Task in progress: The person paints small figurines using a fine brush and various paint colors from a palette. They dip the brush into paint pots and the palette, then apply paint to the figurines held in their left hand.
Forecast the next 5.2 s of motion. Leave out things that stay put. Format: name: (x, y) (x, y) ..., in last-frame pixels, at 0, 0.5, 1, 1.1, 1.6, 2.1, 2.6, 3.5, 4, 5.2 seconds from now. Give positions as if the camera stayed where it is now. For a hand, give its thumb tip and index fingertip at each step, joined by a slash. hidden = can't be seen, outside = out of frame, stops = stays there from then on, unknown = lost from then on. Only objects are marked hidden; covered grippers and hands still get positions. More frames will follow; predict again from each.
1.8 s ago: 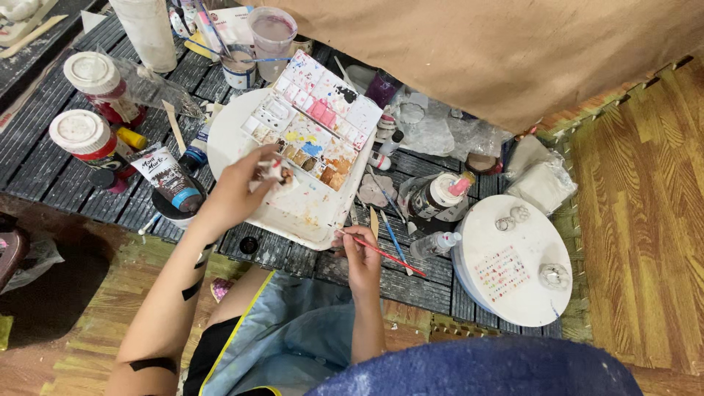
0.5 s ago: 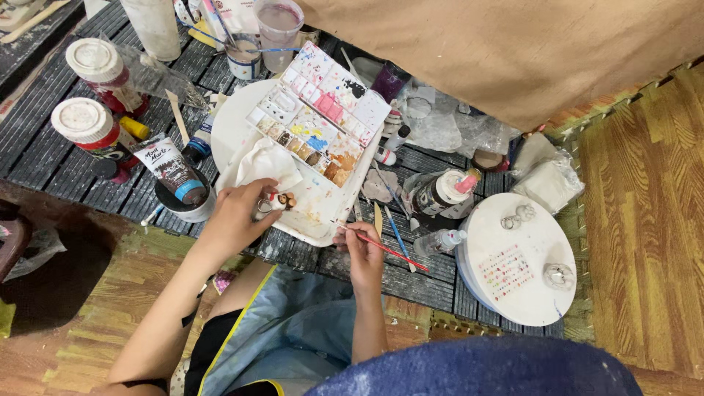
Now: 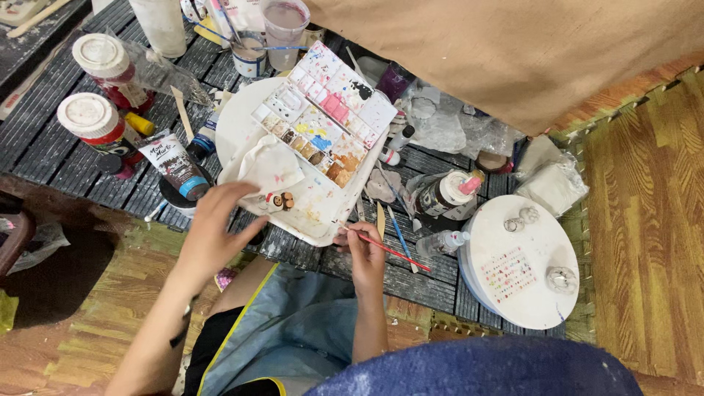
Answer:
red fine paintbrush: (385, 249) (384, 250) (326, 288) (310, 287) (315, 278) (310, 276) (312, 278) (349, 282) (387, 314) (362, 303)
black paint tube cap: (259, 234) (253, 236) (260, 253) (267, 257) (284, 248) (280, 242) (280, 240) (317, 258) (367, 281) (347, 276)
paint tube with blue band: (174, 165) (174, 165) (174, 165) (174, 165) (178, 177) (183, 194) (227, 239) (275, 257) (333, 269) (315, 272)
left hand: (260, 223)/(251, 194) (261, 246)/(250, 224) (267, 268)/(244, 228) (270, 272)/(248, 233) (166, 208)/(180, 167) (197, 211)/(203, 176) (244, 255)/(251, 219) (289, 275)/(302, 245) (334, 284)/(363, 269) (317, 287)/(343, 271)
right hand: (352, 232)/(350, 229) (353, 233)/(348, 229) (294, 263)/(298, 256) (278, 267)/(288, 257) (280, 261)/(304, 250) (274, 253)/(299, 243) (279, 253)/(298, 246) (321, 261)/(342, 252) (365, 281)/(390, 284) (349, 274)/(364, 278)

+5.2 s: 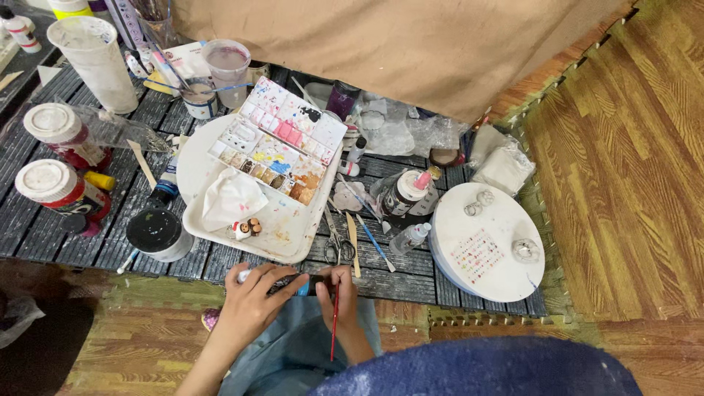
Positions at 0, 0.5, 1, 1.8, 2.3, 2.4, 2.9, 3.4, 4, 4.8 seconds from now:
red fine paintbrush: (336, 308) (319, 311) (297, 294) (316, 195) (212, 83) (206, 84) (193, 78) (205, 79) (222, 75) (335, 129)
black paint tube cap: (317, 285) (305, 289) (228, 273) (151, 197) (125, 184) stops
paint tube with blue band: (278, 283) (262, 292) (177, 281) (118, 216) (104, 215) stops
left hand: (283, 298)/(304, 276) (266, 303)/(287, 283) (210, 291)/(207, 262) (125, 218)/(114, 186) (117, 217)/(106, 205) (118, 218)/(107, 206) (117, 220)/(110, 206) (116, 217)/(106, 203) (107, 221)/(106, 213) (211, 229)/(211, 219)
right hand: (318, 282)/(333, 283) (307, 283)/(315, 283) (280, 275)/(279, 271) (291, 182)/(282, 175) (205, 82)/(211, 80) (199, 88)/(203, 85) (188, 85)/(198, 83) (200, 83)/(209, 83) (220, 79)/(222, 75) (329, 129)/(332, 125)

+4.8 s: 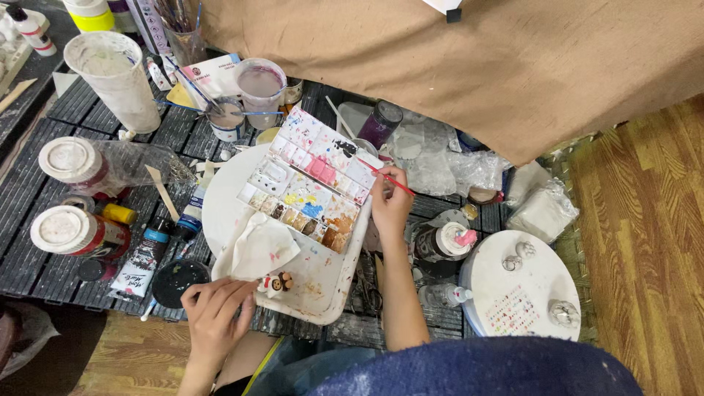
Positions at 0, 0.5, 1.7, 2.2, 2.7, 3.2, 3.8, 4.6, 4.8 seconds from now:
red fine paintbrush: (385, 176) (383, 174) (401, 172) (399, 174) (389, 176) (400, 185) (497, 247) (490, 263) (498, 270)
left hand: (251, 292)/(252, 283) (250, 288)/(250, 275) (242, 292)/(248, 276) (239, 293)/(246, 276) (233, 292)/(232, 278) (226, 290)/(227, 279) (281, 310)/(289, 299) (431, 332)/(445, 299) (440, 325)/(452, 296)
right hand: (379, 175)/(382, 172) (378, 173)/(379, 169) (397, 169)/(396, 167) (398, 172)/(397, 171) (388, 178)/(389, 175) (397, 185)/(396, 180) (473, 238)/(489, 245) (461, 254)/(477, 258) (471, 258)/(486, 263)

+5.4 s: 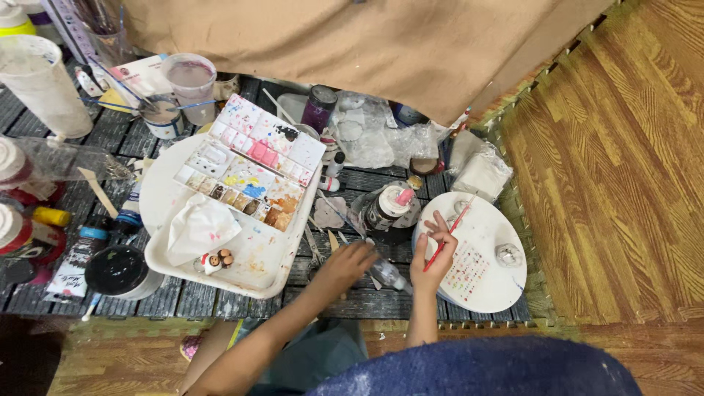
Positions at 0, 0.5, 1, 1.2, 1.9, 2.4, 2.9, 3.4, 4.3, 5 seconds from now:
red fine paintbrush: (448, 235) (420, 248) (446, 244) (442, 244) (425, 202) (421, 207) (343, 238) (327, 249) (327, 162) (300, 175)
small clear spray bottle: (387, 273) (370, 271) (403, 267) (400, 267) hidden hidden (403, 265) stops
pink figurine on a stick: (405, 197) (405, 197) (405, 197) (405, 197) (408, 195) (392, 201) (320, 259) (291, 270) (173, 267) (177, 259)
left hand: (359, 269)/(376, 251) (364, 286)/(359, 260) (364, 290)/(365, 259) (363, 292)/(362, 268) (360, 282)/(351, 261) (355, 278)/(351, 258) (294, 265)/(317, 260) (274, 272)/(294, 265) (161, 278)/(174, 257) (166, 272)/(172, 257)
right hand: (424, 234)/(434, 237) (399, 251)/(409, 261) (425, 240)/(432, 251) (421, 239)/(426, 250) (395, 196)/(421, 194) (389, 212)/(410, 214) (327, 268)/(346, 257) (315, 261)/(312, 255) (318, 160)/(318, 157) (286, 172)/(290, 174)

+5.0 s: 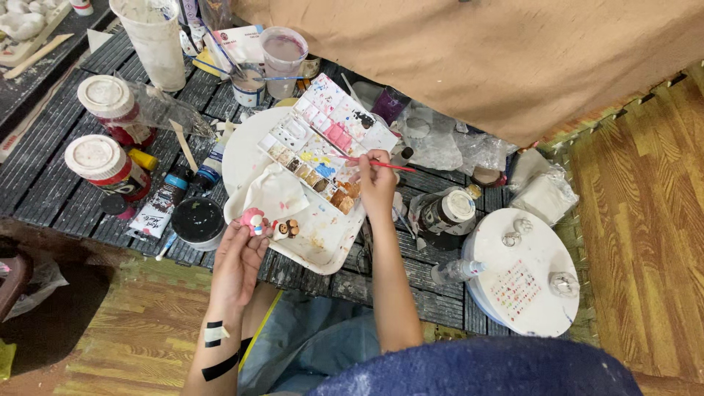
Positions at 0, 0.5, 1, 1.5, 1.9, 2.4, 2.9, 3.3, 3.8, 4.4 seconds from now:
red fine paintbrush: (374, 163) (363, 166) (363, 167) (362, 169) (362, 169) (360, 169) (364, 167) (393, 192) (411, 262) (416, 267)
right hand: (362, 158)/(364, 160) (351, 161)/(354, 164) (352, 163)/(354, 164) (350, 164)/(351, 167) (350, 164)/(351, 165) (351, 164)/(352, 165) (353, 162)/(356, 163) (383, 186)/(381, 179) (409, 259)/(402, 249) (409, 262)/(409, 258)

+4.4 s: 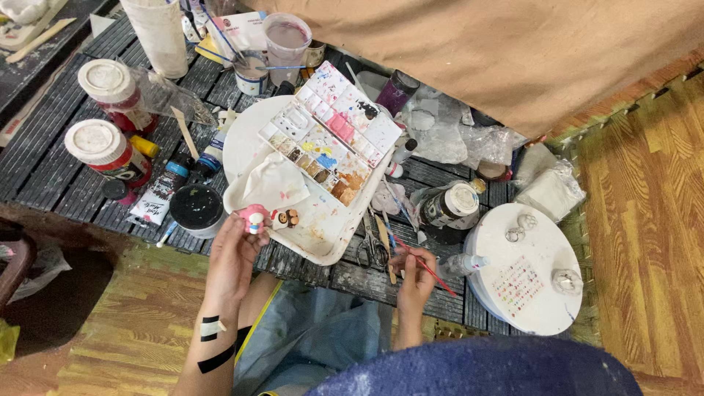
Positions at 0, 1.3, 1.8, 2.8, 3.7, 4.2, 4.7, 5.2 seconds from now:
red fine paintbrush: (418, 261) (393, 252) (399, 239) (354, 168) (354, 179) stops
pink figurine on a stick: (253, 218) (217, 227) (204, 209) (194, 202) (188, 200) stops
left hand: (238, 220)/(254, 213) (210, 235)/(217, 217) (192, 218)/(195, 198) (182, 200)/(179, 189) (165, 186)/(169, 182) (155, 165)/(159, 153) (154, 163)/(154, 148) (159, 152)/(155, 146)
right hand: (411, 256)/(411, 252) (383, 247)/(381, 243) (395, 237)/(391, 225) (338, 164)/(340, 160) (340, 165)/(333, 163) stops

